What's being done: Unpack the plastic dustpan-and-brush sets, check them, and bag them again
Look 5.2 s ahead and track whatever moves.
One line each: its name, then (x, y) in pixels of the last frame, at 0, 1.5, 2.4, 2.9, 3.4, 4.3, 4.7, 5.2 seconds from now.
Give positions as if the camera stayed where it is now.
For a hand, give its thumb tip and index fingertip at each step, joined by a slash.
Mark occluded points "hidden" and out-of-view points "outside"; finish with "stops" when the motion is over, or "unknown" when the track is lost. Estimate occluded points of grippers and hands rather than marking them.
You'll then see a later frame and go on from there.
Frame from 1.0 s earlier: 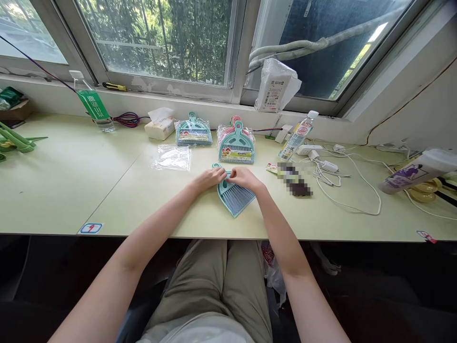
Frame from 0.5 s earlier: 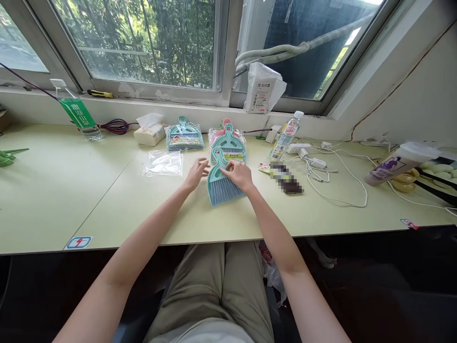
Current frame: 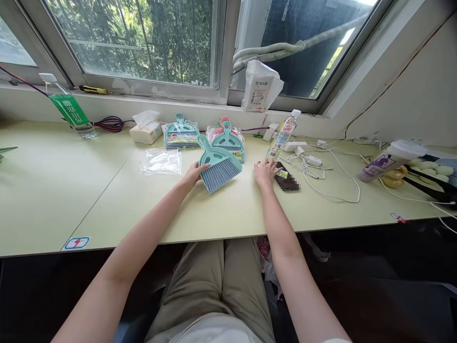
teal dustpan-and-brush set: (218, 168) (211, 157) (216, 155) (213, 163) (213, 168) (213, 162) (219, 155) (217, 154)
colorful label card: (277, 171) (220, 164) (220, 160) (219, 165) (219, 169) (219, 164) (223, 158) (221, 157)
clear plastic bag: (162, 162) (162, 162) (162, 162) (166, 163) (162, 159) (177, 148) (184, 133) (199, 131)
left hand: (212, 164)/(212, 163) (210, 163)/(206, 157) (201, 154)/(204, 154) (183, 169)/(181, 171) (170, 165)/(176, 160) (184, 156)/(191, 151) (174, 146)/(141, 141) (203, 163)/(205, 151)
right hand: (258, 163)/(265, 159) (204, 169)/(208, 157) (220, 161)/(223, 160) (218, 166)/(222, 164) (219, 170)/(221, 167) (218, 166)/(221, 163) (223, 161)/(225, 159) (221, 162)/(224, 159)

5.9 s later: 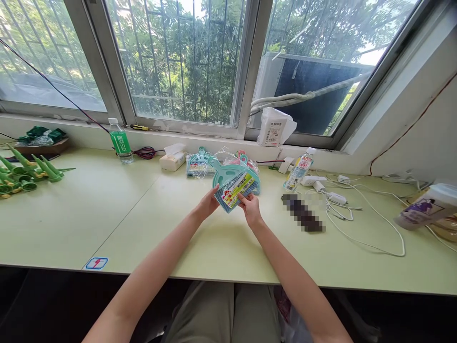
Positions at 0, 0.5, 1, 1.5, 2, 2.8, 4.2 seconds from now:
clear plastic bag: (225, 167) (227, 172) (229, 176) (231, 179) (238, 179) (240, 183) (234, 189)
left hand: (220, 184)/(226, 187) (230, 191)/(229, 186) (225, 192)/(204, 179) (223, 195)/(229, 189) (228, 195)/(233, 187) (229, 186)/(227, 182) (220, 196)/(221, 192)
right hand: (236, 192)/(239, 190) (237, 192)/(240, 191) (237, 193)/(239, 192) (235, 194)/(238, 193) (237, 192)/(240, 193) (239, 191)/(243, 192) (249, 188)/(247, 189)

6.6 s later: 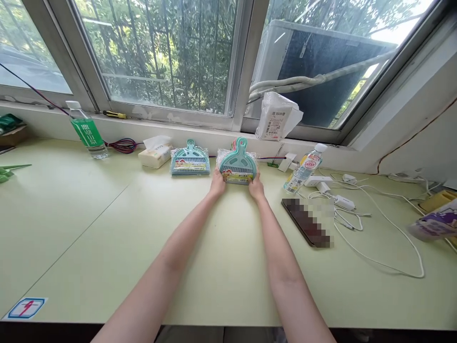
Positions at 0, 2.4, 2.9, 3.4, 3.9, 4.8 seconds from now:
teal dustpan-and-brush set: (238, 165) (261, 212) stops
colorful label card: (237, 176) (284, 276) stops
clear plastic bag: (237, 165) (263, 213) stops
teal dustpan: (191, 158) hidden (198, 183) (218, 188) (216, 185) (212, 188)
teal hand brush: (191, 160) hidden (201, 182) (221, 186) (218, 184) (214, 187)
colorful label card: (191, 167) (207, 202) (207, 197) (226, 196) (224, 196) (219, 201)
clear plastic bag: (191, 160) (200, 186) (198, 182) (215, 184) (213, 180) (202, 178)
right hand: (251, 178)/(256, 168) (203, 214)/(200, 212) (213, 197)/(214, 205) (228, 195)/(240, 193) (225, 196)/(234, 195) (222, 194)/(223, 196)

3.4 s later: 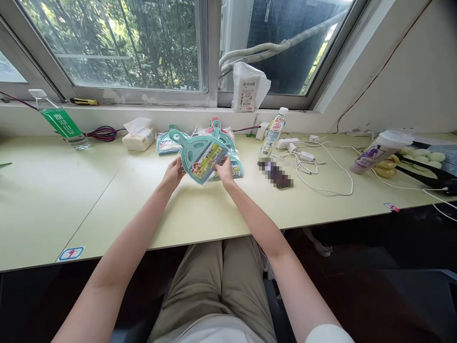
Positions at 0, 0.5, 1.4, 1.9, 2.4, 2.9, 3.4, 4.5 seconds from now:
teal dustpan: (201, 156) (198, 154) (195, 157) (203, 153) (188, 157) (198, 160) (201, 156) (184, 160)
teal hand brush: (203, 154) (200, 153) (197, 156) (204, 151) (189, 159) (199, 164) (202, 160) (219, 164)
colorful label card: (208, 161) (205, 160) (201, 162) (210, 157) (246, 164) (279, 169) stops
clear plastic bag: (198, 154) (195, 151) (186, 150) (167, 154) (146, 158) stops
left hand: (182, 155)/(187, 157) (178, 155)/(182, 152) (169, 154)/(172, 149) unknown
right hand: (210, 161)/(220, 159) (208, 163)/(216, 162) (204, 160)/(206, 162) (212, 154)/(214, 155) unknown

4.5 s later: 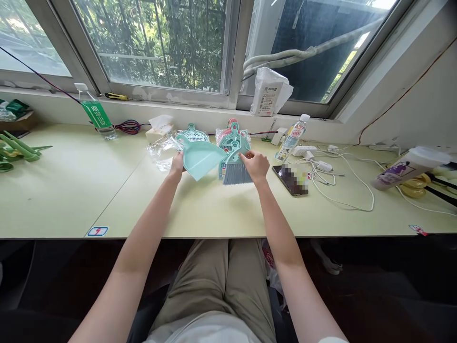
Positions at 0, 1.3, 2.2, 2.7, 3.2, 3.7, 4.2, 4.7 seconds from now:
teal dustpan: (201, 157) (224, 180) (208, 156) (203, 157) (204, 159) (209, 158) (212, 158) (210, 153)
teal hand brush: (235, 164) (224, 179) (210, 157) (205, 158) (205, 160) (210, 160) (212, 159) (211, 152)
colorful label card: (296, 176) (296, 176) hidden hidden (315, 177) (227, 170) (214, 169) (215, 161)
left hand: (187, 149)/(189, 153) (220, 166)/(216, 165) (200, 155)/(200, 152) (195, 158)/(195, 154) (197, 159)/(197, 155) (204, 154)/(206, 154) (213, 165)/(211, 157) (210, 160)/(204, 153)
right hand: (240, 154)/(244, 159) (224, 162)/(225, 164) unknown

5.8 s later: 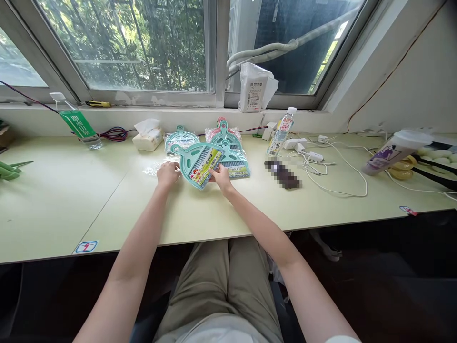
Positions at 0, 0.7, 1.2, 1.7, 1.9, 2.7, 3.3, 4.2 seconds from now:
teal dustpan: (199, 163) (201, 163) (198, 162) (202, 160) (205, 157) (203, 154) (200, 156) (209, 151)
teal hand brush: (201, 161) (202, 161) (199, 160) (202, 157) (205, 154) (205, 152) (202, 154) (210, 150)
colorful label card: (207, 167) (208, 167) (205, 166) (208, 165) (211, 161) (211, 160) (208, 163) (217, 159)
clear plastic bag: (161, 169) (161, 157) (159, 140) (178, 139) (180, 136) (185, 135) (189, 139) (206, 147)
left hand: (181, 172)/(180, 170) (164, 161)/(167, 158) (171, 154)/(175, 154) (192, 159)/(193, 151) (186, 155)/(188, 149) (185, 151)/(187, 146) (178, 149)/(185, 148) (203, 162)/(196, 147)
right hand: (206, 167)/(209, 165) (210, 169)/(210, 165) (205, 166)/(208, 164) (205, 164)/(209, 162) (209, 161)/(212, 160) (211, 162)/(214, 161) (207, 165)/(210, 162) (215, 161)/(217, 157)

